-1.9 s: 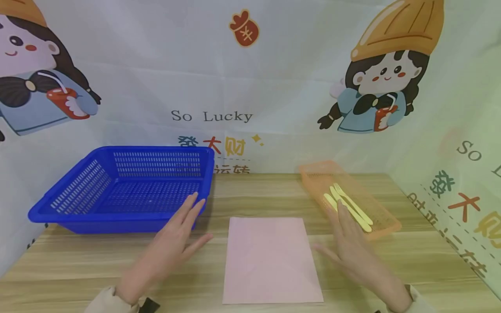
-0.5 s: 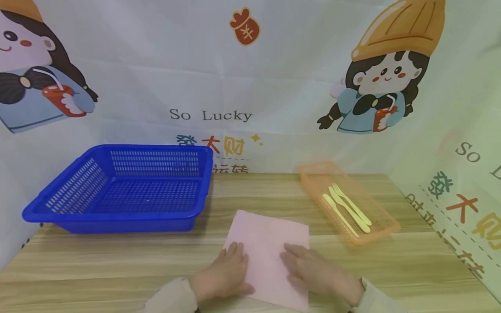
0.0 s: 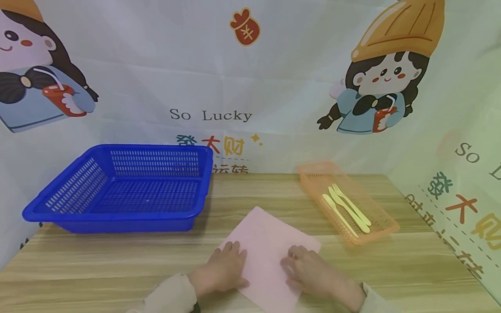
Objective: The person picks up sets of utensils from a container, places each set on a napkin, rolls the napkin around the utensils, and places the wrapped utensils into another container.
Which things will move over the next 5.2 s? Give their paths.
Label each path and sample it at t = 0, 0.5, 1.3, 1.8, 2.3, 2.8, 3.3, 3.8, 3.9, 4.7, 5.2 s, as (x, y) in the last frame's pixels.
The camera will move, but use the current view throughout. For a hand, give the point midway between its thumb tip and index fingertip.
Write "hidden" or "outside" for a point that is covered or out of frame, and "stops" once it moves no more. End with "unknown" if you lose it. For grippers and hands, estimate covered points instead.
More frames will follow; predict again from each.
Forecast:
pink napkin: (265, 257) (265, 258) (267, 258) (273, 264) stops
yellow plastic spoon: (340, 216) (340, 216) (340, 216) (340, 216) (340, 216) (340, 216) (339, 212) (344, 204) (349, 202) (307, 197) (281, 213)
left hand: (241, 260) (237, 257) (240, 258) (246, 245) (296, 200) (316, 199) (326, 209) (321, 204) (319, 203) (289, 196) (271, 209)
right hand: (277, 264) (281, 263) (285, 261) (288, 244) (321, 195) (331, 213) (333, 215) (331, 209) (333, 206) (292, 204) (270, 213)

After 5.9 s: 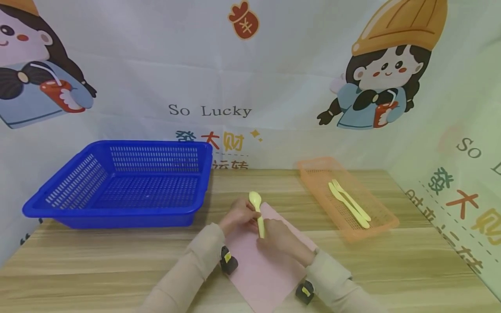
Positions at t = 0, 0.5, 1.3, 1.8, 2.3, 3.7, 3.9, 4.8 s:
yellow plastic spoon: (259, 216) (259, 219) (259, 222) (257, 221) (257, 221) (269, 217) stops
left hand: (252, 210) (251, 214) (248, 215) (248, 215) (249, 216) (291, 191) (305, 191) (326, 206)
right hand: (255, 231) (257, 234) (257, 234) (252, 231) (251, 232) (306, 190) (323, 189) (343, 215)

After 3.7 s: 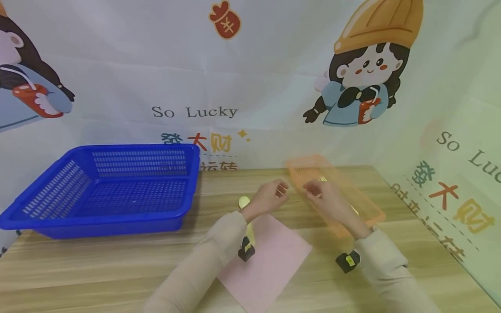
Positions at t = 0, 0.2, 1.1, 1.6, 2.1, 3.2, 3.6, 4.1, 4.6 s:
yellow plastic knife: (336, 203) (336, 203) (336, 203) (336, 197) (335, 191) (281, 183) (270, 195) (262, 212) (260, 216)
left hand: (280, 190) (293, 190) (314, 203) (314, 204) (310, 202) (280, 189) (267, 200) (256, 207) (246, 210)
right hand: (294, 189) (311, 187) (331, 212) unknown

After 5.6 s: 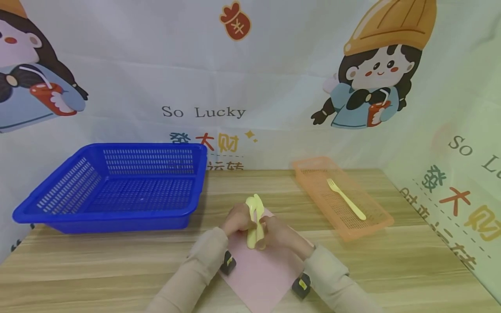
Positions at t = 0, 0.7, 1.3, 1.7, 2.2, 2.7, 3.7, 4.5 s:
yellow plastic knife: (259, 222) (258, 222) (259, 222) (259, 222) (261, 221) (261, 204) stops
left hand: (247, 219) (247, 222) (247, 222) (247, 223) (249, 220) (270, 204) (305, 189) (320, 197)
right hand: (253, 231) (257, 235) (253, 229) (254, 229) (254, 226) (270, 214) (323, 189) (328, 204)

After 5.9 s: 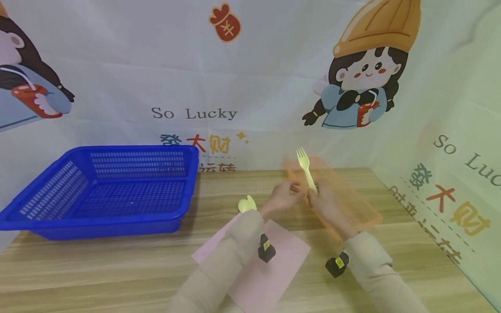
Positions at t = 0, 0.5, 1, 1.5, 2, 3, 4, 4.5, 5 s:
yellow plastic fork: (308, 175) (282, 191) (265, 207) (262, 210) (262, 212) (264, 219) (260, 225) stops
left hand: (292, 186) (277, 196) (264, 211) (260, 213) (257, 212) (250, 218) (247, 227) stops
right hand: (299, 186) (275, 199) (261, 212) (259, 211) (257, 212) (259, 216) (256, 227) (255, 234) (252, 235)

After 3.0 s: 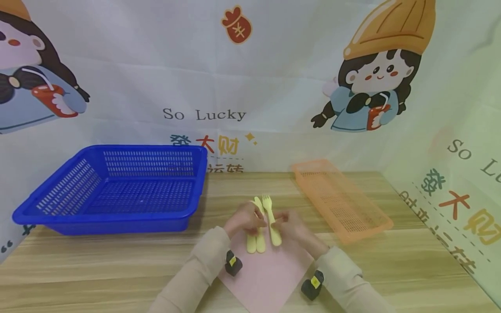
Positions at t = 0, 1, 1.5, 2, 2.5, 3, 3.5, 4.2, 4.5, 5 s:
pink napkin: (261, 259) (261, 259) (261, 259) (261, 259) (261, 259) (262, 258) (262, 258) (262, 250) (260, 246) (260, 235)
left hand: (257, 219) (254, 228) (250, 230) (253, 232) (241, 231) (219, 262) (226, 257) (224, 248) (215, 245) (204, 243)
right hand: (266, 217) (263, 228) (262, 235) (259, 236) (270, 243) (286, 267) (283, 264) (279, 261) (284, 253) (283, 236)

